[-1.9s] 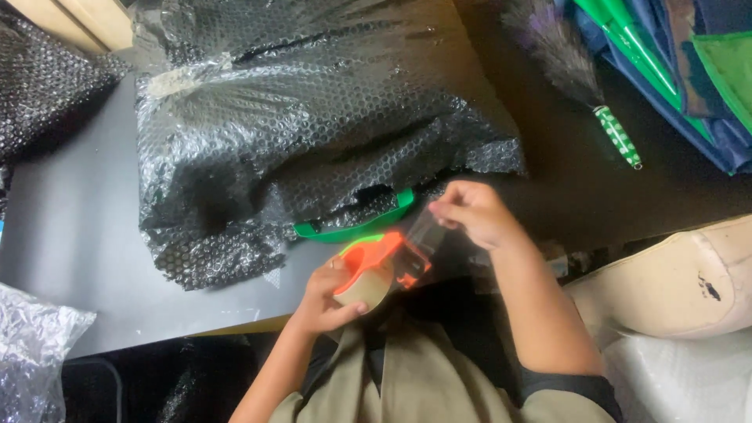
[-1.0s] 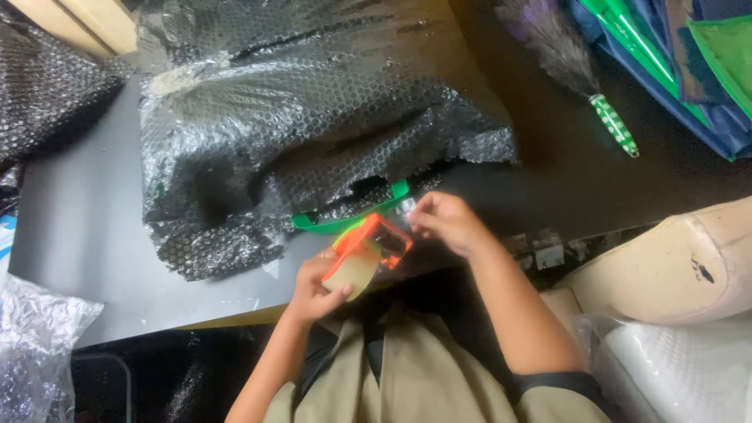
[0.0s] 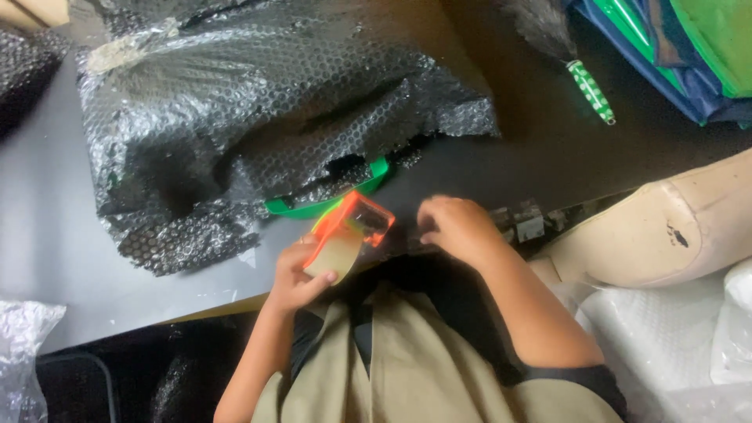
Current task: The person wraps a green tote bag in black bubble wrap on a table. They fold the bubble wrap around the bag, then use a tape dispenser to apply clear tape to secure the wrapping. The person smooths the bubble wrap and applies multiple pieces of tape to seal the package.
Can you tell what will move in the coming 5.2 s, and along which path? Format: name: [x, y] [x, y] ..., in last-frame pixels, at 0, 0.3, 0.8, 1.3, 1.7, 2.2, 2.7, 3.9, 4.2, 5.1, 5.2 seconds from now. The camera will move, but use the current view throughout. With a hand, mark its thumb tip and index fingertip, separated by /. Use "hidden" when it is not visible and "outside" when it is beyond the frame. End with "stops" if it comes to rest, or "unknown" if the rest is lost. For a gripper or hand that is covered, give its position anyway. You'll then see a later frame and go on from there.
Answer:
orange and green tape dispenser: [347, 236] [341, 232] [339, 240] [350, 238] [348, 230] [356, 241] [351, 240] [345, 240] [297, 219] [290, 222] [291, 224]
strip of clear tape: hidden hidden hidden hidden hidden hidden [384, 243] [378, 199] [391, 213] [385, 261] [378, 263]
left hand: [336, 274]/[331, 270] [334, 271]/[330, 262] [347, 279]/[342, 272] [370, 277]/[351, 273] [366, 270]/[337, 274] [366, 286]/[341, 270] [349, 280]/[337, 270] [341, 270]/[324, 268] [288, 252]/[276, 249] [288, 253]/[279, 258] [289, 255]/[281, 258]
right hand: [427, 241]/[424, 221] [402, 224]/[413, 201] [361, 227]/[371, 215] [378, 235]/[384, 239] [380, 254]/[395, 258] [383, 261]/[405, 269] [427, 206]/[454, 214] [378, 194]/[391, 194] [391, 193]/[404, 192] [388, 256]/[401, 232] [401, 232]/[416, 204]

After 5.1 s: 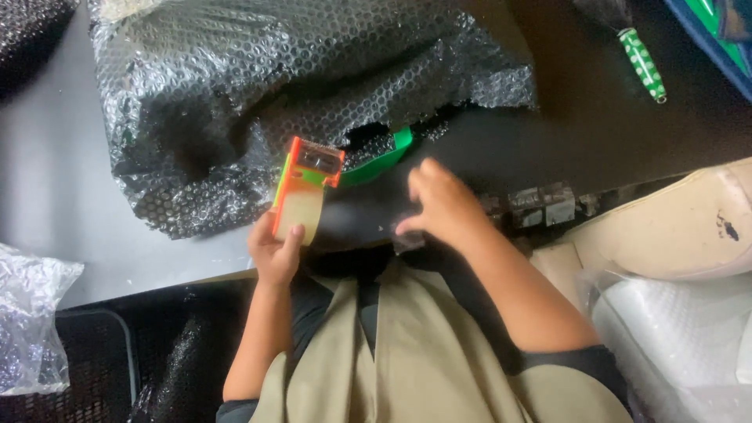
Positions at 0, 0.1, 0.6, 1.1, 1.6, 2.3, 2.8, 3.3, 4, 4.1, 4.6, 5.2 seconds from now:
orange and green tape dispenser: [304, 190] [305, 192] [302, 180] [323, 195] [329, 202] [336, 231] [333, 256] [337, 250] [324, 287] [324, 298] [300, 313] [297, 313]
strip of clear tape: hidden hidden hidden hidden hidden hidden [403, 222] [412, 246] [379, 255] [376, 268] [365, 273] [356, 278]
left hand: [301, 222]/[292, 227] [302, 223]/[294, 226] [305, 226]/[297, 205] [337, 236]/[321, 227] [348, 238]/[327, 237] [347, 276]/[316, 259] [330, 310]/[305, 289] [338, 294]/[310, 283] [305, 325]/[292, 313] [300, 338]/[279, 320] [289, 361]/[262, 353] [287, 363]/[252, 363]
right hand: [405, 230]/[419, 207] [419, 207]/[438, 178] [569, 159]/[581, 168] [372, 187]/[387, 153] [367, 193]/[372, 198] [385, 246]/[398, 248] [411, 209]/[425, 219] [433, 238]/[446, 248] [369, 244]/[372, 255] [369, 256]/[360, 270] [373, 260]/[389, 263] [351, 256]/[377, 268]

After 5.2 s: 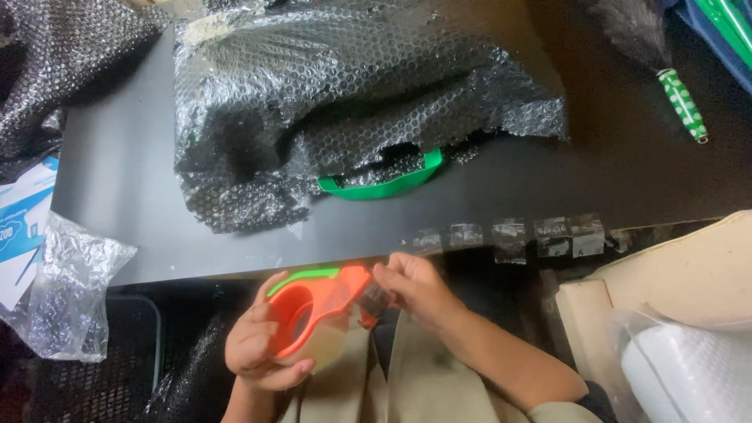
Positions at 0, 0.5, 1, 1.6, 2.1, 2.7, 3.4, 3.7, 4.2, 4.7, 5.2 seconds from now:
orange and green tape dispenser: [321, 313] [151, 246] [137, 230] stops
green tote bag in black bubble wrap: [357, 82] [357, 82] [357, 82] [358, 73] [354, 57] [352, 55] [352, 52] [349, 52] [352, 79] [350, 84] [356, 84]
strip of clear tape: [378, 290] [382, 267] [385, 260] stops
left hand: [307, 359]/[275, 354] [157, 275]/[146, 308] [176, 237]/[139, 241] [339, 201]/[334, 174] [345, 188]/[333, 166] [351, 187]/[336, 149] [370, 145]/[350, 119] [380, 150]/[352, 119] [351, 189]/[353, 172] [345, 169]/[349, 161] [349, 143]/[347, 139]
right hand: [376, 268]/[399, 282] [377, 261]/[398, 253] [379, 240]/[394, 206] [417, 171]/[408, 160] [416, 123]/[420, 133] [382, 150]/[392, 121] [399, 182]/[390, 155] [389, 149]/[398, 147] [380, 157]/[386, 156] [381, 145]/[380, 142] [386, 130]/[387, 128]

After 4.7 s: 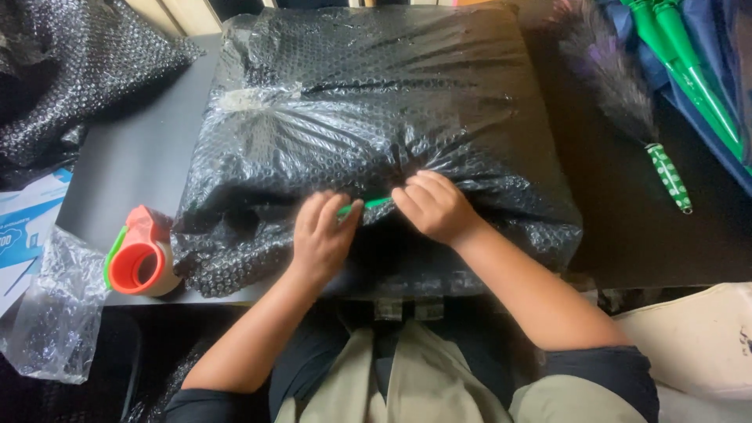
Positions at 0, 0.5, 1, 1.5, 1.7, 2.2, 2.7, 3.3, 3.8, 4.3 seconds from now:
green tote bag in black bubble wrap: [374, 141] [378, 141] [381, 142] [382, 141] [382, 144] [317, 127] [295, 134] [334, 153] [383, 117] [365, 128]
left hand: [356, 212]/[360, 204] [363, 188]/[361, 185] [363, 186]/[356, 183] [364, 176]/[356, 153] [361, 177]/[354, 167] [240, 124]/[234, 113] [232, 253]/[218, 227] [186, 206]/[184, 197] [256, 201]/[202, 147] [223, 237]/[222, 223]
right hand: [393, 194]/[392, 191] [399, 180]/[400, 178] [402, 174]/[407, 180] [402, 169]/[415, 168] [445, 173]/[455, 171] [423, 280]/[423, 244] [432, 144]/[450, 123] [405, 293]/[411, 288] [289, 267]/[275, 227] [330, 260]/[332, 244]

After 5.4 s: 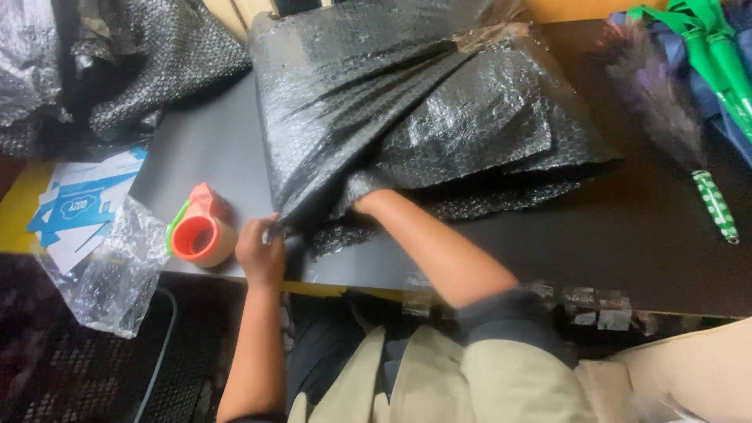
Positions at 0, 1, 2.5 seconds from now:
left hand: [280, 221]/[275, 223] [497, 240]/[493, 208] [503, 243]/[487, 225]
right hand: [362, 230]/[378, 221] [480, 160]/[490, 157] [522, 195]/[505, 181]

